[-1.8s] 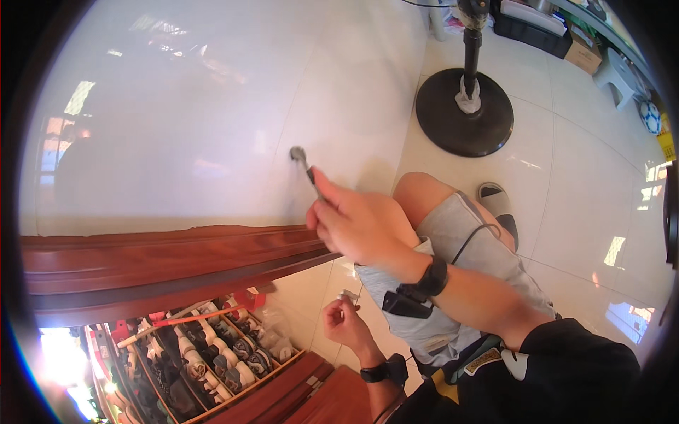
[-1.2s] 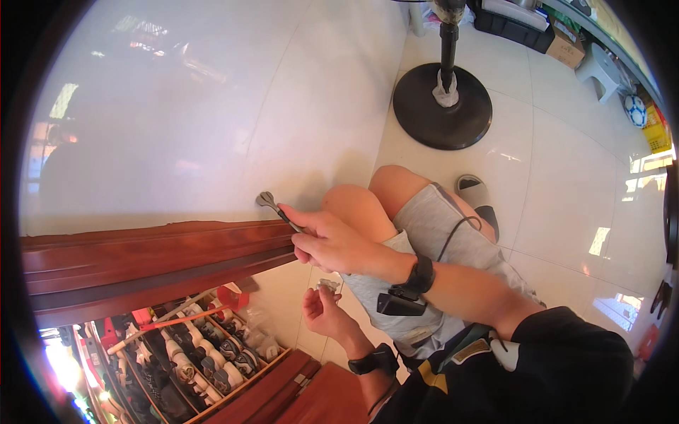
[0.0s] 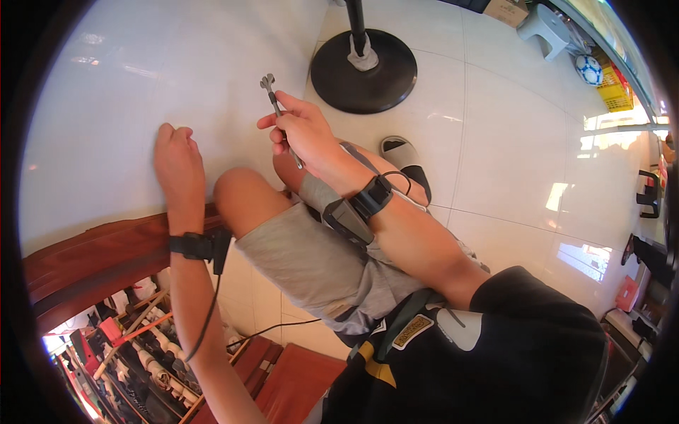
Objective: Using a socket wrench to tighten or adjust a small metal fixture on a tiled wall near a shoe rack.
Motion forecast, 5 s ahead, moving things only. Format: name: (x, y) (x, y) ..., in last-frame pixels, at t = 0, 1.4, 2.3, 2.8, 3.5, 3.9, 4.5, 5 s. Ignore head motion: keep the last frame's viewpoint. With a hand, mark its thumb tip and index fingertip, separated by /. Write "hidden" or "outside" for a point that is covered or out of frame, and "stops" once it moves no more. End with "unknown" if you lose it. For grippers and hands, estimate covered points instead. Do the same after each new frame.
small metal wrench-like tool: (280, 117) (314, 56) (247, 51) (255, 51) (246, 52) (241, 55) (249, 60) (245, 61)
crumpled white tissue: hidden (245, 93) (246, 105) (237, 111) (209, 105) (203, 102) (193, 104) (197, 105)
left hand: (184, 140)/(184, 130) (245, 94)/(244, 87) (250, 100)/(246, 93) (243, 101)/(238, 98) (208, 105)/(203, 99) (208, 104)/(201, 98) (198, 109)/(193, 104) (204, 109)/(200, 103)
right hand: (276, 120)/(275, 92) (352, 91)/(335, 73) (270, 58)/(251, 50) (274, 65)/(256, 60) (270, 56)/(250, 50) (268, 64)/(238, 58) (270, 72)/(244, 65) (262, 75)/(240, 70)

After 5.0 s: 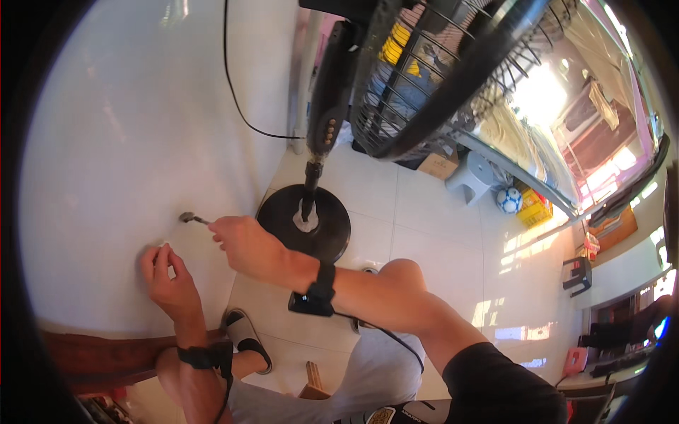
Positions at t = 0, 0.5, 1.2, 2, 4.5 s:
small metal wrench-like tool: (213, 227) (194, 233) (201, 239) (196, 220) hidden
crumpled white tissue: (163, 247) (164, 253) (164, 262) (166, 268) hidden
left hand: (169, 254)/(167, 247) (178, 257)/(175, 249) (166, 258)/(163, 250) (172, 260)/(168, 253) (161, 247)/(155, 240)
right hand: (226, 247)/(208, 234) (217, 253)/(206, 245) (221, 262)/(213, 256) (220, 250)/(196, 228) (219, 259)/(209, 253)

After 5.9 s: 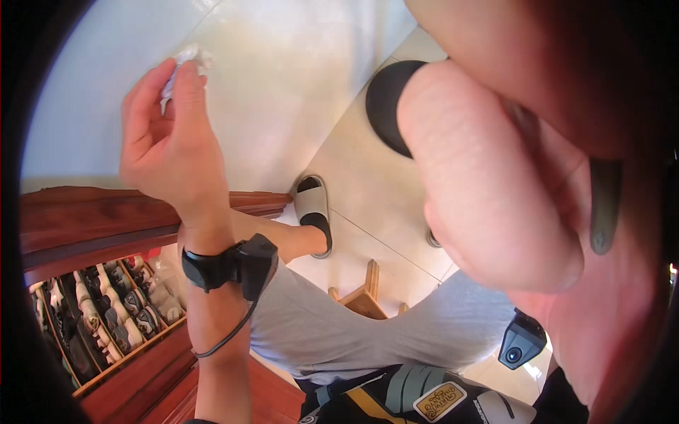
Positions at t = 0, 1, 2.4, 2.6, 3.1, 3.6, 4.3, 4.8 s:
small metal wrench-like tool: (605, 175) (562, 70) (273, 51) (262, 45) (260, 43) (296, 43) (296, 19) (328, 36)
crumpled white tissue: (185, 70) (237, 86) (192, 82) (150, 93) (188, 88) (222, 85) (215, 83) (224, 80)
left hand: (191, 68)/(177, 63) (246, 80)/(233, 71) (198, 83)/(188, 71) (160, 94)/(148, 86) (192, 92)/(184, 79) (229, 83)/(221, 75) (218, 84)/(211, 77) (225, 82)/(218, 76)
right hand: (523, 38)/(474, 6) (462, 143)/(347, 20) (306, 55)/(309, 61) (291, 50)/(288, 51) (289, 49)/(284, 38) (309, 48)/(309, 53) (319, 37)/(315, 31) (326, 45)/(320, 41)

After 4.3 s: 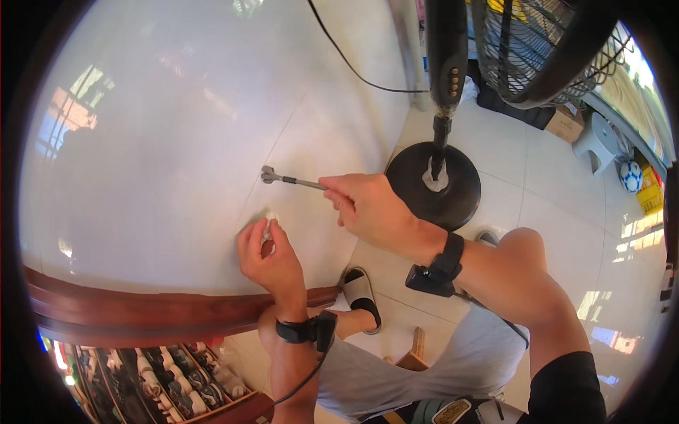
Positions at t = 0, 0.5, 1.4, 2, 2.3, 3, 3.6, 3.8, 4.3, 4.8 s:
small metal wrench-like tool: (313, 185) (336, 184) (319, 208) (289, 230) (308, 198) (325, 209) (313, 207) (327, 200) (329, 203) (318, 207)
crumpled white tissue: (269, 223) (275, 220) (259, 224) (248, 227) (240, 227) (253, 223) (256, 222) (257, 220) (263, 225) (262, 224)
left hand: (271, 223)/(266, 219) (276, 222)/(270, 218) (267, 223)/(261, 220) (254, 225)/(248, 225) (249, 216)/(242, 216) (258, 215)/(249, 214) (262, 216)/(253, 215) (263, 214)/(254, 213) (269, 213)/(264, 211) (270, 218)/(265, 214)
right hand: (330, 196)/(327, 191) (336, 192)/(332, 188) (322, 222)/(319, 214) (316, 234)/(320, 233) (330, 206)/(331, 205) (331, 205)/(332, 207) (325, 203)/(331, 210) (328, 197)/(333, 202) (325, 200)/(328, 201) (326, 209)/(325, 205)

